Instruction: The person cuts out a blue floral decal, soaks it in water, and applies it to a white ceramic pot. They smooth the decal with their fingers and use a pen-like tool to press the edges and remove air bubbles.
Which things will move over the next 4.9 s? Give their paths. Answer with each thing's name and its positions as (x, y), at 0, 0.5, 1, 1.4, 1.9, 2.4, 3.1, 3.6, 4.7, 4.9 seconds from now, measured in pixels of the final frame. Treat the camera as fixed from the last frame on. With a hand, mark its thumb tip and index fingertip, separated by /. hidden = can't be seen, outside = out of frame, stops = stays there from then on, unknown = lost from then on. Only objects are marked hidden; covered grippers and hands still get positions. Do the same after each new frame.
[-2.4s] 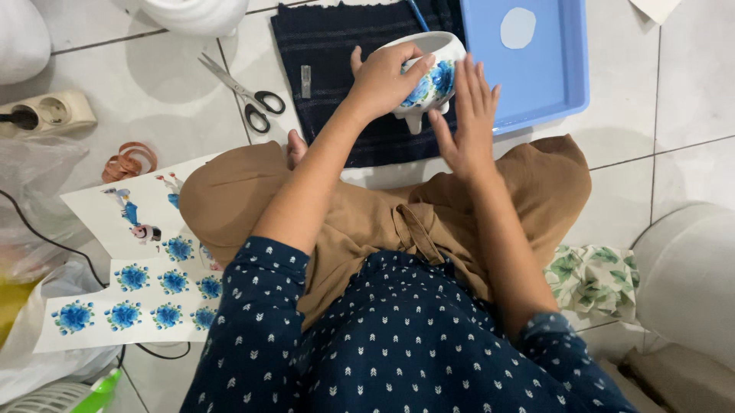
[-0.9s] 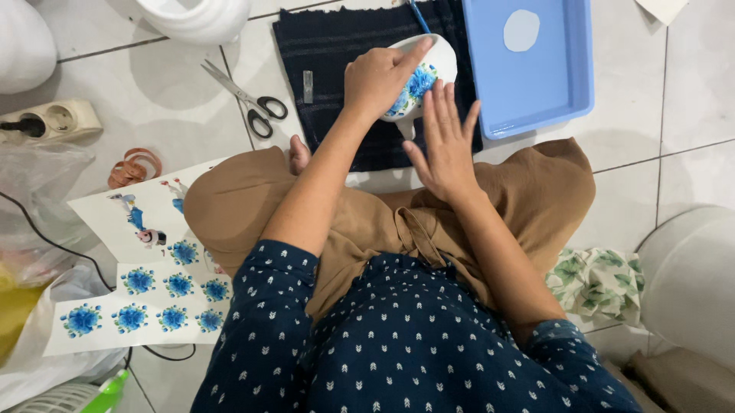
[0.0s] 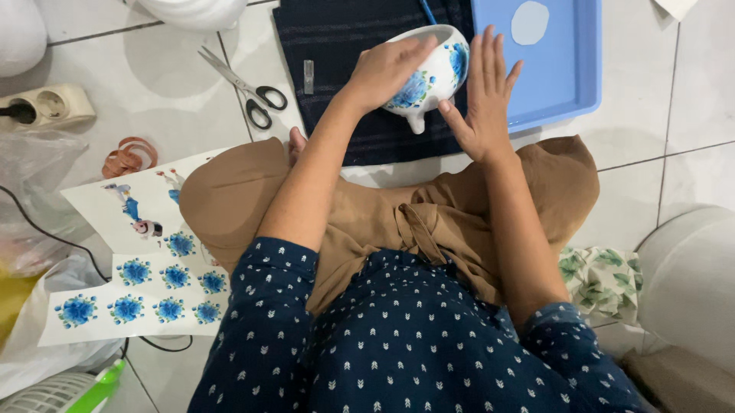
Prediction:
left hand: (433, 48)/(431, 56) (425, 58)/(412, 75) (425, 59)/(415, 76) (424, 62)/(424, 78) (444, 58)/(410, 81) (436, 49)/(398, 78) (439, 88)/(405, 80) (448, 60)/(395, 75) (429, 51)/(395, 77) (423, 48)/(427, 68)
right hand: (442, 100)/(476, 42) (422, 118)/(453, 63) (435, 108)/(461, 58) (440, 118)/(452, 77) (439, 120)/(452, 81) (421, 129)/(445, 85) (417, 116)/(451, 45) (386, 148)/(433, 90) (423, 109)/(459, 49) (457, 69)/(478, 23)

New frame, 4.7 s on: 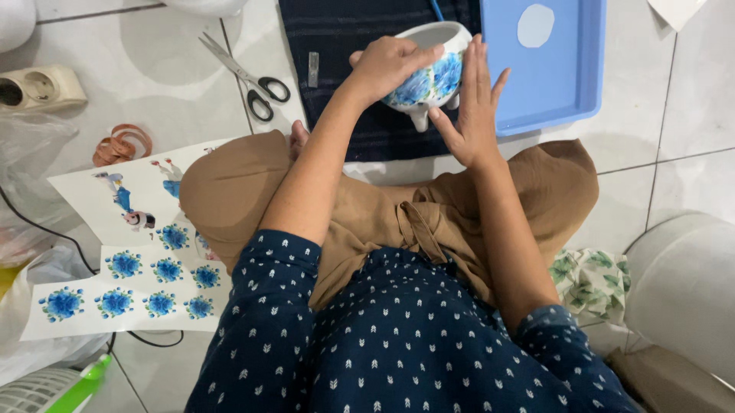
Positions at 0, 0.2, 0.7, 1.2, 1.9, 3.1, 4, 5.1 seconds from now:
blue pen-like craft knife: (436, 9) (436, 9) outside (559, 26) (547, 51) (482, 91) (468, 109) (475, 112)
left hand: (441, 48)/(404, 72) (435, 44)/(435, 65) (433, 57)/(400, 70) (438, 56)/(420, 72) (436, 36)/(411, 57) (418, 30)/(402, 59) (421, 45)/(411, 63) (415, 42)/(407, 62)
right hand: (432, 106)/(471, 47) (469, 67)/(491, 21) (435, 5)/outside (536, 46)/(562, 21) (558, 42)/(528, 45) (472, 82)/(462, 59) (455, 79)/(459, 94) (454, 88)/(464, 97)

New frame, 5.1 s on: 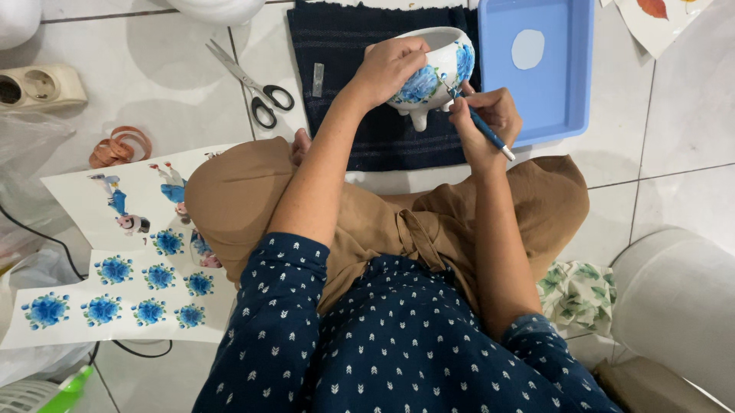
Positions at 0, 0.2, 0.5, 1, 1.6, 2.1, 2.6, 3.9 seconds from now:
white footed ceramic pot with blue flowers: (432, 70) (432, 70) (431, 70) (431, 69) (431, 69) (422, 72) (413, 68) (423, 67)
blue pen-like craft knife: (480, 122) (482, 122) (491, 124) (487, 116) (486, 98) outside outside outside
left hand: (422, 54)/(414, 73) (422, 54)/(415, 73) (420, 54)/(412, 70) (421, 53)/(412, 70) (420, 54)/(416, 70) (429, 56)/(429, 68) (436, 52)/(432, 79) (440, 63)/(440, 67)
right hand: (460, 99)/(469, 108) (464, 99)/(472, 109) (473, 103)/(479, 108) (468, 98)/(473, 101) (465, 79)/(471, 79) outside outside outside

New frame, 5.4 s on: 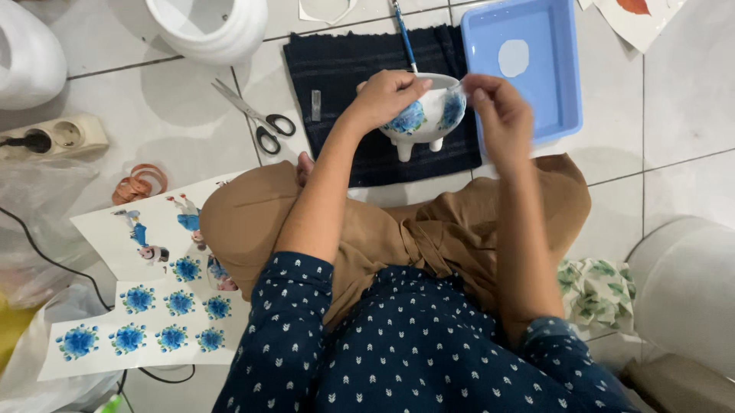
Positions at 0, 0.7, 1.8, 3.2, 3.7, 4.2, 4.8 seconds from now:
left hand: (430, 80)/(402, 101) (420, 76)/(413, 102) (415, 91)/(416, 103) (433, 91)/(414, 108) (421, 93)/(424, 106) (419, 90)/(419, 104) (424, 91)/(434, 104)
right hand: (475, 98)/(471, 81) (403, 142)/(434, 98) (443, 129)/(450, 98) (434, 142)/(462, 105) (424, 135)/(441, 101) (470, 134)/(491, 104) (470, 132)/(479, 102)

